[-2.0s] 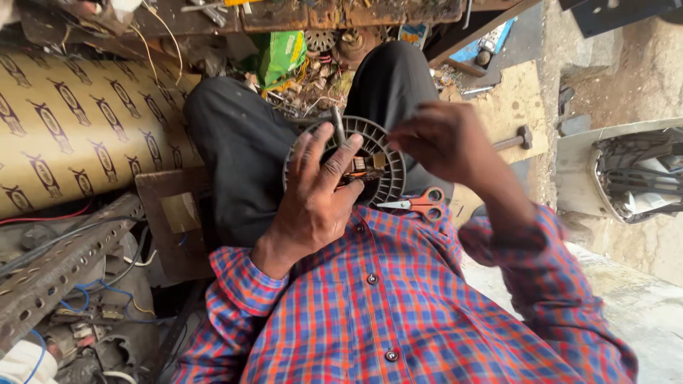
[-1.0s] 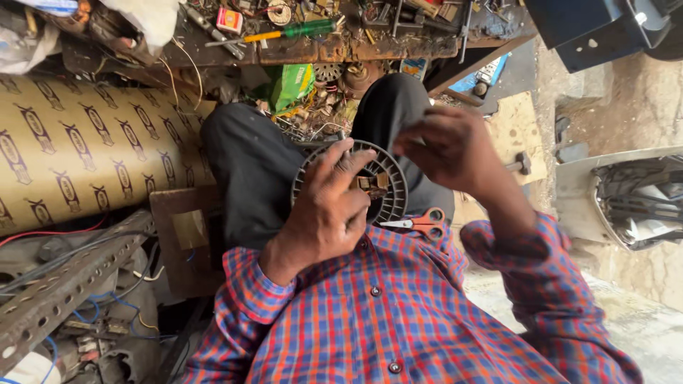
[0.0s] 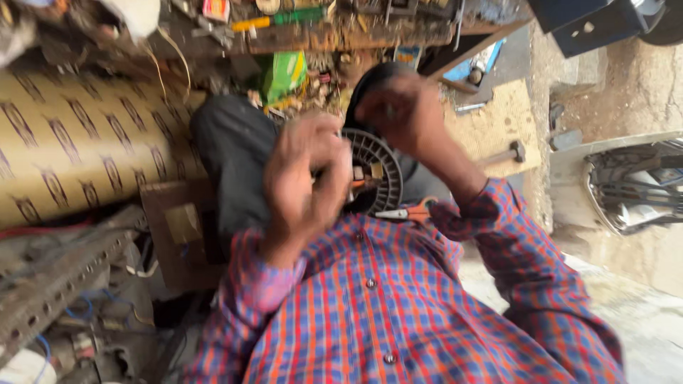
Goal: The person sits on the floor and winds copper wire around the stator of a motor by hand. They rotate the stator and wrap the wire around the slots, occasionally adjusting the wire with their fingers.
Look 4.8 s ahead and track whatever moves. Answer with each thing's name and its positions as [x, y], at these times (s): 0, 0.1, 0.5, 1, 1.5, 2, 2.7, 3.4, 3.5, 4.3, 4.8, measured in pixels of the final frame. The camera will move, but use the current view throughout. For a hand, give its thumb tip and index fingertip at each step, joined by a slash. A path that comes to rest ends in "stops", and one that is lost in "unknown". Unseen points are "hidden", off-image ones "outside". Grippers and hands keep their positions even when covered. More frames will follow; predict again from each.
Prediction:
motor stator with metal shaft and copper coils: [355, 175] [347, 181] [348, 178] [349, 178] [347, 179] [346, 179] [338, 183] [346, 178] stops
thin copper wire strand: [360, 117] [356, 122] [381, 150] [388, 203] [352, 208] [357, 129] [348, 184] [357, 205] [378, 209] [411, 191] [358, 230]
left hand: [333, 150]/[327, 144] [372, 137]/[345, 123] [347, 199]/[352, 181] [344, 161]/[349, 155] [359, 157]/[357, 152] [366, 145]/[348, 135] [361, 162]/[358, 152] [352, 150]/[349, 143] [351, 170]/[354, 165] [359, 204]/[348, 192] [340, 149]/[337, 147]
right hand: [373, 119]/[371, 115] [377, 131]/[374, 127] [384, 153]/[387, 148] [387, 207]/[381, 200] [368, 215]/[373, 210] [367, 142]/[368, 133] [369, 186]/[379, 185] [372, 216]/[381, 213] [384, 231]/[368, 220] [416, 190]/[420, 187] [368, 244]/[364, 237]

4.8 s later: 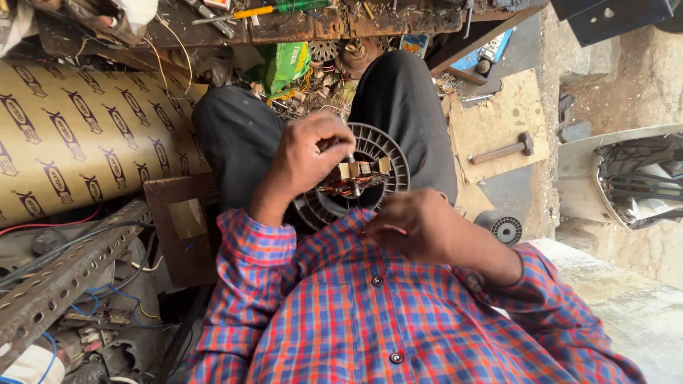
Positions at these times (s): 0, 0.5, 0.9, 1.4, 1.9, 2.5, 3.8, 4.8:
motor stator with metal shaft and copper coils: [355, 172] [361, 169] [346, 178] [354, 176] [357, 172] [345, 179] [341, 174] [356, 170]
thin copper wire strand: [365, 226] [386, 125] [358, 195] [387, 86] [392, 198] [358, 154] [352, 174] [369, 140]
left hand: [347, 143]/[344, 141] [358, 192]/[361, 182] [353, 152]/[353, 146] [372, 133]/[360, 131] [353, 190]/[363, 183] [359, 149]/[358, 141] [365, 154]/[361, 143] [355, 195]/[351, 191]
right hand: [375, 241]/[371, 234] [387, 127]/[386, 120] [364, 205]/[366, 200] [389, 81]/[394, 73] [405, 204]/[396, 200] [368, 169]/[361, 164] [372, 179]/[369, 171] [382, 142]/[385, 134]

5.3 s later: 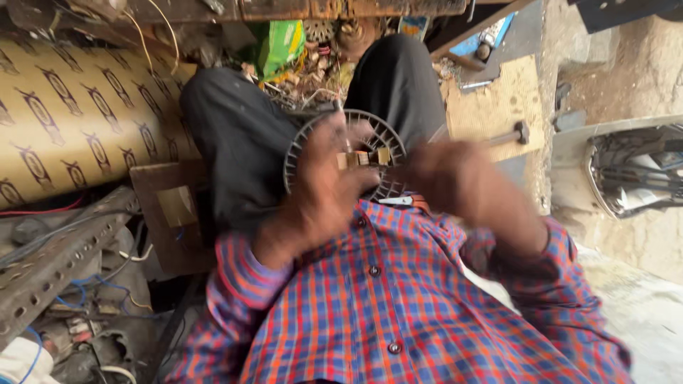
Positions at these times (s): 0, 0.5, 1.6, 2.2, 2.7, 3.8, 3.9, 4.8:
motor stator with metal shaft and copper coils: [356, 160] [351, 162] [358, 160] [353, 158] [342, 166] [362, 162] [353, 161] [374, 163]
thin copper wire strand: [388, 174] [360, 203] [373, 97] [403, 135] [354, 173] [368, 88] [364, 90] [353, 115]
left hand: [358, 172]/[354, 159] [359, 133]/[358, 126] [353, 166]/[352, 160] [356, 187]/[357, 176] [365, 146]/[362, 137] [348, 123]/[345, 123] [376, 116]/[355, 108] [359, 178]/[369, 155]
right hand: [400, 192]/[378, 175] [366, 202]/[364, 200] [379, 97]/[381, 91] [414, 142]/[414, 136] [369, 182]/[373, 171] [379, 86]/[381, 84] [372, 114]/[376, 101] [354, 128]/[345, 114]

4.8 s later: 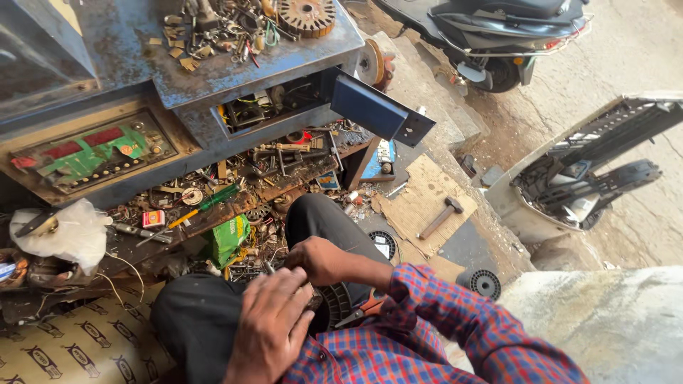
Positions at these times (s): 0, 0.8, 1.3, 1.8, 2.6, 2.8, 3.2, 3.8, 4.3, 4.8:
motor stator with metal shaft and copper coils: [312, 297] [293, 299] [286, 314] [298, 303] [291, 307] [292, 305] [289, 307] [287, 310] [296, 304] [294, 301]
thin copper wire strand: [288, 267] [290, 279] [305, 320] [290, 239] [313, 326] [317, 266] [309, 329] [299, 320] [285, 253] [294, 258]
left hand: [306, 314]/[304, 293] [288, 312]/[282, 307] [296, 286]/[294, 281] [294, 263]/[284, 263] [290, 280]/[287, 276] [299, 319]/[298, 318] [290, 285]/[288, 282] [293, 287]/[294, 281] [299, 264]/[281, 264] [273, 290]/[276, 285]
right hand: [292, 276]/[281, 269] [297, 294]/[289, 277] [318, 316]/[320, 306] [307, 246]/[304, 244] [327, 328]/[327, 324] [321, 273]/[319, 269] [321, 335]/[320, 330] [309, 326]/[308, 320] [301, 251]/[299, 250] [303, 252]/[300, 248]

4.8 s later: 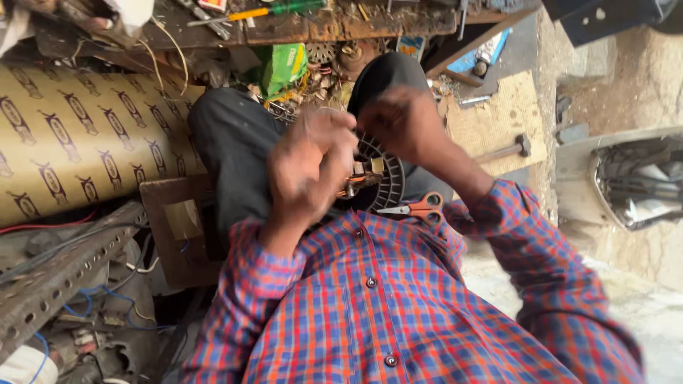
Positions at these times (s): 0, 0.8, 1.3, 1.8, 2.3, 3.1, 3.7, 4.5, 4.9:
motor stator with metal shaft and copper coils: [355, 172] [343, 176] [353, 175] [350, 171] [352, 171] [354, 170] [352, 172] [339, 180] [357, 170]
thin copper wire strand: [361, 123] [355, 149] [358, 109] [365, 131] [392, 156] [355, 118] [360, 119] [350, 157] [364, 123]
left hand: [337, 149]/[341, 145] [358, 144]/[360, 137] [348, 130]/[341, 130] [343, 188]/[341, 188] [347, 190]/[348, 180] [325, 147]/[331, 146] [325, 151]/[326, 141] [357, 150]/[354, 143] [337, 176]/[342, 167]
right hand: [373, 121]/[373, 115] [369, 158]/[368, 155] [375, 119]/[372, 118] [381, 135]/[379, 131] [391, 174]/[385, 160] [371, 123]/[372, 119] [375, 125]/[375, 124] [364, 172]/[367, 159] [375, 123]/[376, 119]

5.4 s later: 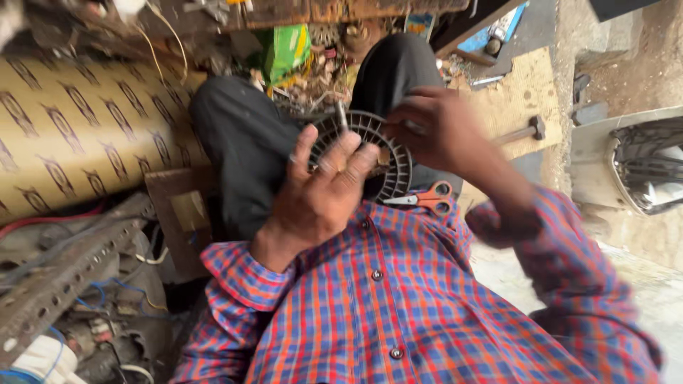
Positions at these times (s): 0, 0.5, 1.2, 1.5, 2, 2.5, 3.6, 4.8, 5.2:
motor stator with metal shaft and copper coils: [357, 158] [355, 163] [356, 169] [355, 165] [360, 189] [359, 185] [352, 166] stops
thin copper wire strand: [386, 128] [390, 175] [399, 155] [382, 127] [370, 183] [370, 177] [366, 109] [386, 203] [349, 125]
left hand: [352, 183]/[358, 167] [356, 178]/[359, 173] [354, 180]/[357, 172] [347, 193]/[332, 158] [355, 202]/[339, 164] [359, 200]/[350, 186] [374, 133]/[353, 128] [346, 176]/[347, 162] [378, 138]/[379, 104]
right hand: [389, 135]/[392, 129] [390, 181]/[383, 173] [400, 167]/[395, 155] [384, 116]/[395, 118] [384, 215]/[380, 184] [375, 205]/[375, 175] [370, 114]/[368, 109] [412, 222]/[394, 209] [366, 150]/[350, 128]

